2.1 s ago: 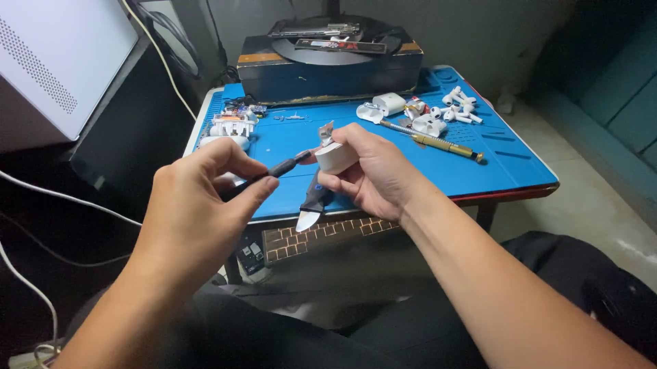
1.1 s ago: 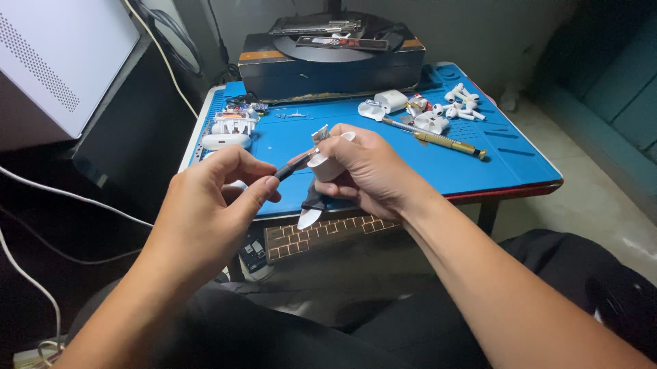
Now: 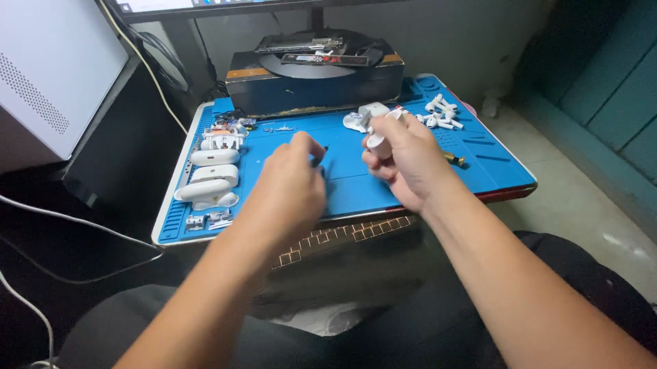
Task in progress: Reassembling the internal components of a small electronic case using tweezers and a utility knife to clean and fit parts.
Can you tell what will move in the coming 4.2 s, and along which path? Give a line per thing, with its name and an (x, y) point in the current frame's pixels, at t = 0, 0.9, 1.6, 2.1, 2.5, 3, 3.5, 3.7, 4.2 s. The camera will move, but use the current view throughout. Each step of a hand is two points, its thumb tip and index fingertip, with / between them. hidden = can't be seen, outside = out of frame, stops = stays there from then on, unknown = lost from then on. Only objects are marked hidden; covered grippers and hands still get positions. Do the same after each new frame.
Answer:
white earbud case insert: (382, 138) (369, 147) stops
black screwdriver with blue cap: (320, 159) (358, 184) stops
curved metal tweezers: hidden hidden hidden hidden (175, 162) (127, 78) (117, 72) (109, 76) (92, 67)
left hand: (313, 169)/(319, 157) (226, 76)/(240, 69) (187, 143)/(187, 151) (195, 157)/(183, 163) (175, 137)/(161, 160) (112, 77)/(115, 71) (104, 79)/(121, 61) (93, 80)/(116, 67) (87, 81)/(101, 52)
right hand: (370, 122)/(376, 123) (362, 134)/(351, 120) (365, 131)/(349, 117) (361, 134)/(346, 123) stops

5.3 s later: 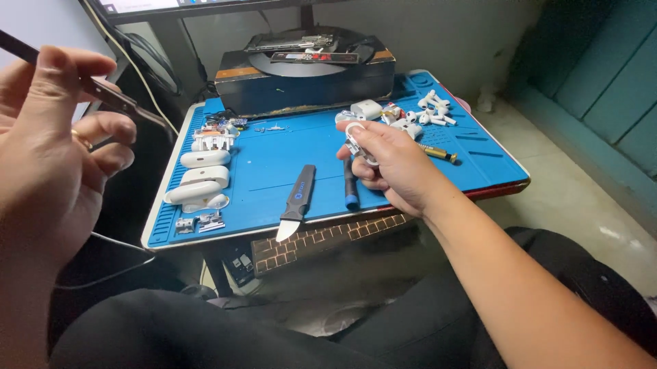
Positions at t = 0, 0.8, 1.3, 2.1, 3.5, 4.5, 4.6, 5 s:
curved metal tweezers: (92, 86) (190, 100) (184, 97) (229, 119) (201, 119) (234, 137) (236, 135) (228, 126)
left hand: (68, 57)/(105, 64) (205, 104)/(207, 87) (195, 100)/(198, 81) (244, 118)/(245, 113) (199, 110)/(209, 109) (251, 141)/(249, 136) (249, 143)/(251, 133) (242, 130)/(244, 123)

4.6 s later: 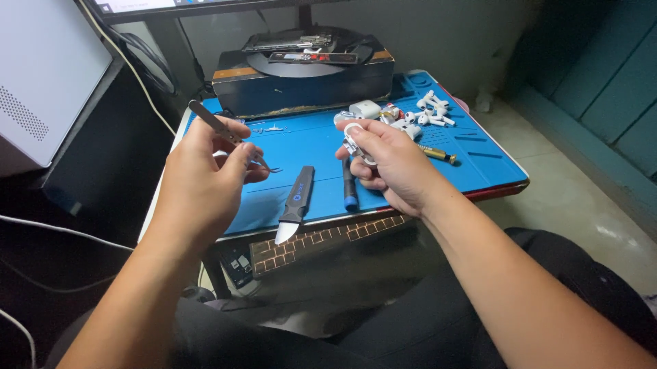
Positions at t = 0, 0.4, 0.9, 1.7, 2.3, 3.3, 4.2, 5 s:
curved metal tweezers: (233, 137) (225, 128) (222, 127) (224, 123) (222, 123) (215, 130) (216, 133) (231, 126)
left hand: (247, 145)/(249, 135) (239, 133)/(242, 125) (238, 131)/(238, 123) (240, 128)/(242, 119) (237, 126)/(241, 119) (230, 132)/(233, 124) (231, 137)/(237, 129) (250, 135)/(243, 126)
right hand: (351, 129)/(336, 123) (351, 128)/(336, 122) (351, 129)/(336, 122) (352, 129)/(336, 123) (352, 129)/(336, 123) (352, 128)/(337, 121) (352, 128)/(336, 122) (363, 136)/(334, 121)

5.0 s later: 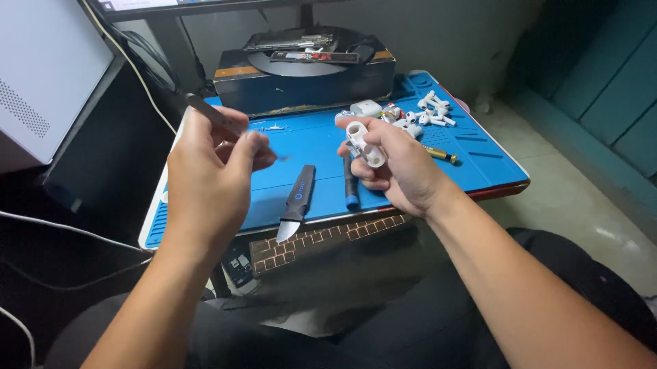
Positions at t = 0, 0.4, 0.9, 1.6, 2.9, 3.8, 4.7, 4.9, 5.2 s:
curved metal tweezers: (234, 125) (285, 123) (285, 124) (292, 129) (289, 128) (317, 132) (311, 133) (311, 132) (316, 131)
left hand: (252, 135)/(246, 125) (299, 123)/(286, 115) (299, 124)/(287, 116) (303, 128)/(292, 122) (295, 123)/(286, 120) (343, 140)/(330, 157) (324, 149)/(323, 157) (322, 147)/(324, 160) (329, 148)/(326, 161)
right hand: (365, 136)/(336, 121) (354, 157)/(334, 127) (352, 156)/(334, 130) (344, 138)/(334, 135) (346, 134)/(331, 130) (343, 152)/(334, 131) (329, 158)/(329, 130) (332, 157)/(329, 129) (335, 148)/(329, 130)

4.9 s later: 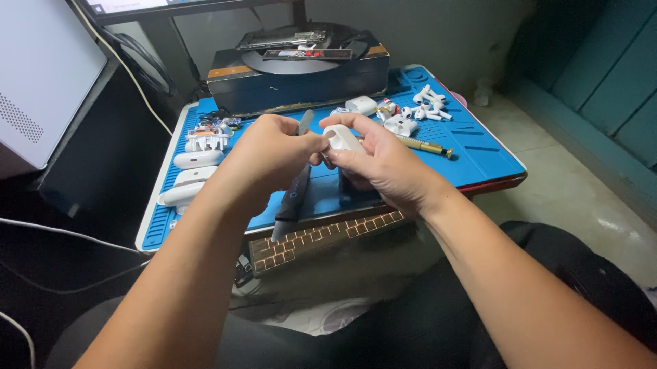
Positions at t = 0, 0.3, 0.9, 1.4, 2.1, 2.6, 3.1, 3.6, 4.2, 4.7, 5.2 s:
white earbud case insert: (344, 142) (343, 142) (346, 143) (349, 141) (352, 144) (352, 142) (354, 145) (358, 140) (354, 142) (349, 150) (358, 147)
curved metal tweezers: (304, 129) (308, 128) (255, 114) (259, 121) (287, 130) (286, 125) (248, 99) (283, 117) (289, 123) (299, 159) (310, 150)
left hand: (315, 144)/(318, 157) (322, 145)/(320, 157) (242, 73)/(273, 99) (279, 119)/(261, 107) (300, 129)/(287, 123) (292, 119)/(282, 115) (250, 91)/(241, 89) (292, 114)/(281, 111) (300, 121)/(289, 116) (306, 168)/(319, 159) (331, 151)/(336, 166)
right hand: (325, 153)/(321, 125) (327, 144)/(321, 126) (333, 145)/(326, 125) (333, 152)/(328, 123) (346, 152)/(331, 129) (347, 140)/(327, 125) (349, 140)/(327, 130) (351, 138)/(333, 126) (341, 133)/(331, 129) (335, 144)/(322, 138) (348, 127)/(327, 130)

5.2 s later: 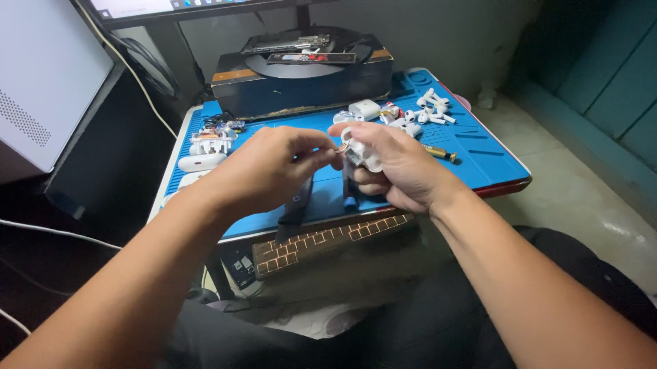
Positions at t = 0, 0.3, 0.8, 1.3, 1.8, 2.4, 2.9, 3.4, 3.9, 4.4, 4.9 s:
white earbud case insert: (360, 151) (360, 151) (359, 151) (359, 148) (365, 144) (363, 138) (362, 138) (363, 136) (361, 136) (380, 123) (368, 130)
curved metal tweezers: (313, 154) (309, 156) hidden hidden hidden hidden hidden (142, 158) (265, 155) (333, 165) (337, 187)
left hand: (333, 155)/(338, 170) (337, 148)/(344, 164) (333, 154)/(343, 173) (326, 154)/(346, 166) (269, 120)/(285, 128) (235, 112)/(229, 117) (236, 111)/(231, 114) (145, 160)/(153, 183) (266, 158)/(262, 159) (315, 170)/(317, 180) (349, 134)/(332, 114)
right hand: (350, 132)/(329, 134) (352, 121)/(323, 131) (350, 124)/(325, 134) (352, 122)/(335, 140) (360, 117)/(342, 133) (348, 132)/(347, 123) (346, 131)/(347, 121) (349, 132)/(345, 121) (342, 131)/(347, 118) (361, 112)/(368, 105) (345, 124)/(354, 112)

